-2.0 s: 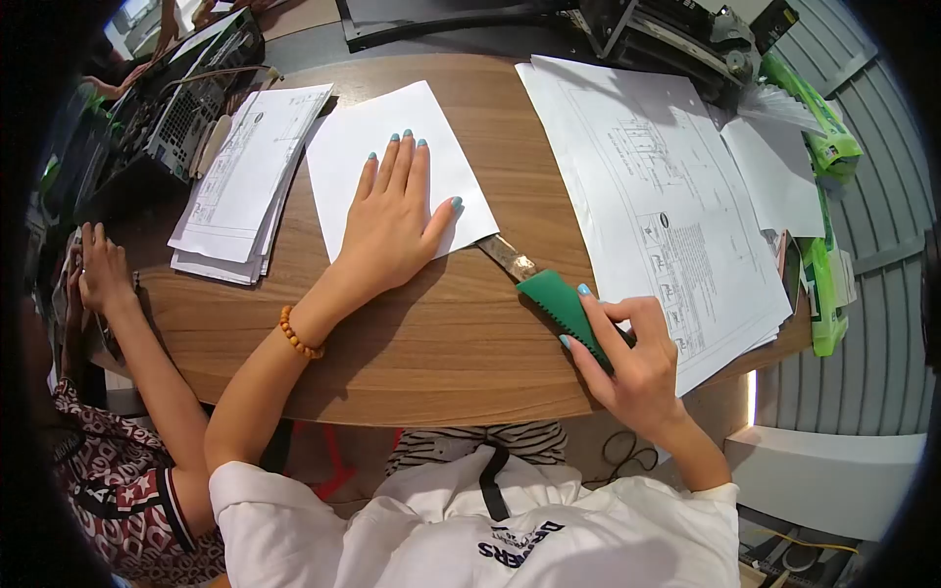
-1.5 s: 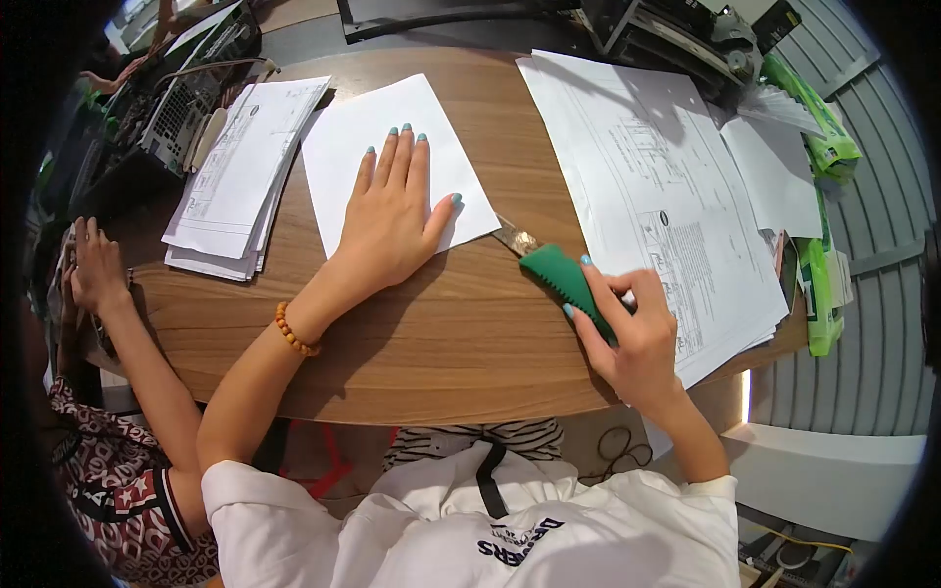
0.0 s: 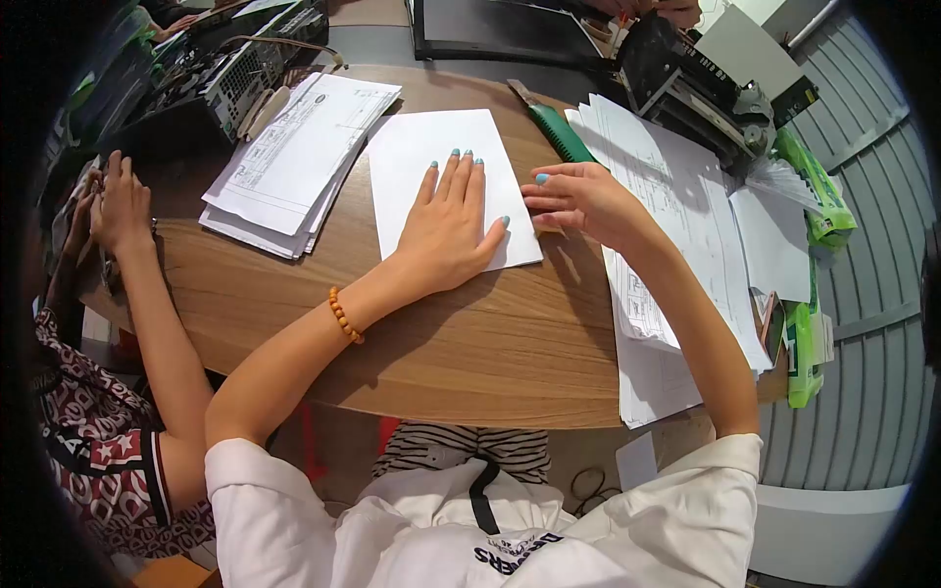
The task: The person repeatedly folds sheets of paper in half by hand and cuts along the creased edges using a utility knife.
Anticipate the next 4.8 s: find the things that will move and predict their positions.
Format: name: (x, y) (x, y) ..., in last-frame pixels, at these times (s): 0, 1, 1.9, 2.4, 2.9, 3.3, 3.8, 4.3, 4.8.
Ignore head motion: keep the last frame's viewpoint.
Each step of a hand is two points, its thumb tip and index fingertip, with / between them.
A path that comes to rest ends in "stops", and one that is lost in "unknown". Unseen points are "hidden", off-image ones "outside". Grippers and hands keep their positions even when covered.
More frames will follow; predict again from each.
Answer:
small folded white paper: (445, 184) (306, 150) stops
large white sheet with printed diagram: (676, 243) (676, 243) (692, 327) (733, 355) (697, 329) stops
left hand: (493, 216)/(473, 163) (548, 352)/(577, 343) (531, 282)/(559, 281) (674, 462)/(715, 428) (677, 382)/(678, 319) (689, 378)/(706, 334) (678, 378)/(695, 343) (675, 374)/(691, 339) (662, 381)/(690, 342)
right hand: (541, 164)/(530, 173) (353, 131)/(373, 157) (695, 481)/(695, 463) (777, 374)/(781, 352) (728, 378)/(733, 343) (713, 378)/(717, 348) (710, 372)/(714, 344) (709, 367)/(712, 342) (701, 372)/(714, 341)

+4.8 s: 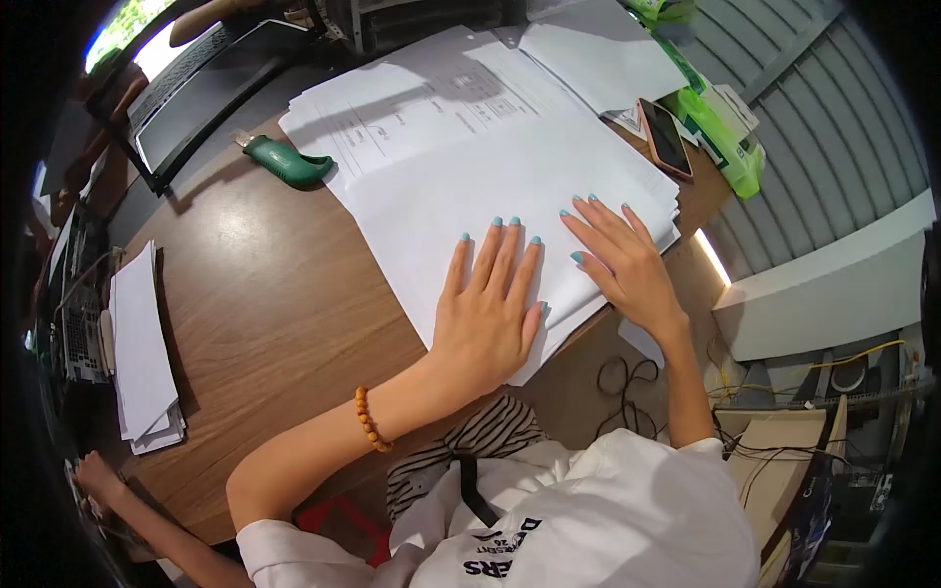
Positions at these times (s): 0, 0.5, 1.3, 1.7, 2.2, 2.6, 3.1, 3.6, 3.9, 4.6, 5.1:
green utility knife: (285, 162) (285, 162) (285, 162) (285, 162) (285, 162) (271, 86) (481, 319) (453, 323) (446, 342) (350, 244) (275, 145)
large white sheet with printed diagram: (503, 235) (515, 230) (521, 241) (510, 252) (456, 373) (311, 341) (259, 317) (217, 297) (218, 304) (213, 313) (205, 317)
left hand: (531, 306)/(533, 242) (530, 306)/(533, 241) (526, 267)/(530, 238) (518, 304)/(515, 259) (496, 375)/(528, 326) (346, 332)/(352, 275) unknown
right hand: (584, 257)/(573, 215) (644, 240)/(665, 190) (465, 446)/(459, 399) (665, 294)/(637, 270) (406, 159)/(410, 137) (279, 118)/(299, 88) (532, 337)/(511, 292) (508, 342)/(487, 298) (508, 359)/(486, 317) (414, 246)/(398, 203) (309, 142)/(312, 121)

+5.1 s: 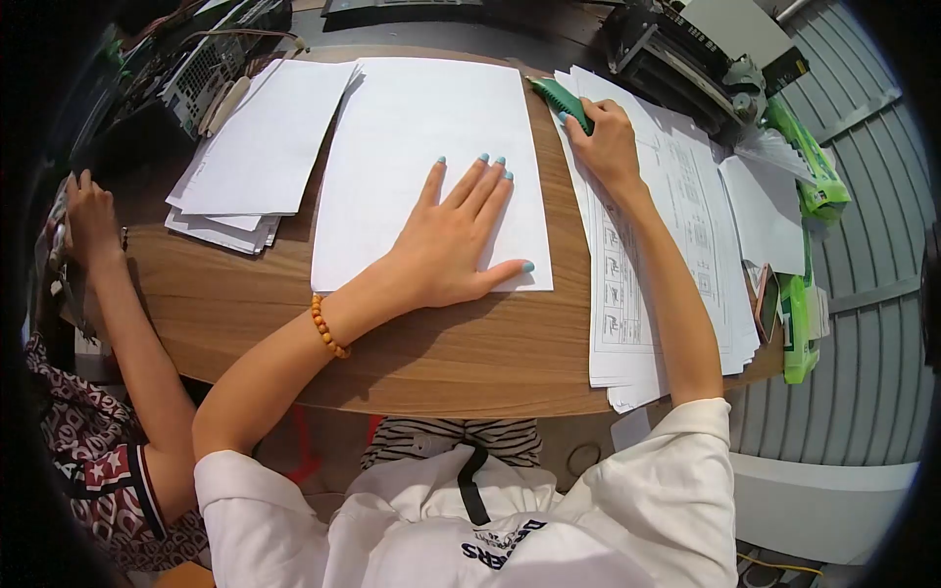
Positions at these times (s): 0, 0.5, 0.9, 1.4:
green utility knife: (563, 101) (653, 168) stops
large white sheet with printed diagram: (434, 173) (452, 205) (454, 197) (473, 219)
left hand: (515, 264)/(502, 180) (535, 279)/(527, 224) (514, 261)/(525, 222) (502, 216)/(521, 149)
right hand: (568, 119)/(577, 105) (664, 173)/(670, 153) (568, 134)/(557, 141) (588, 171)/(573, 143)

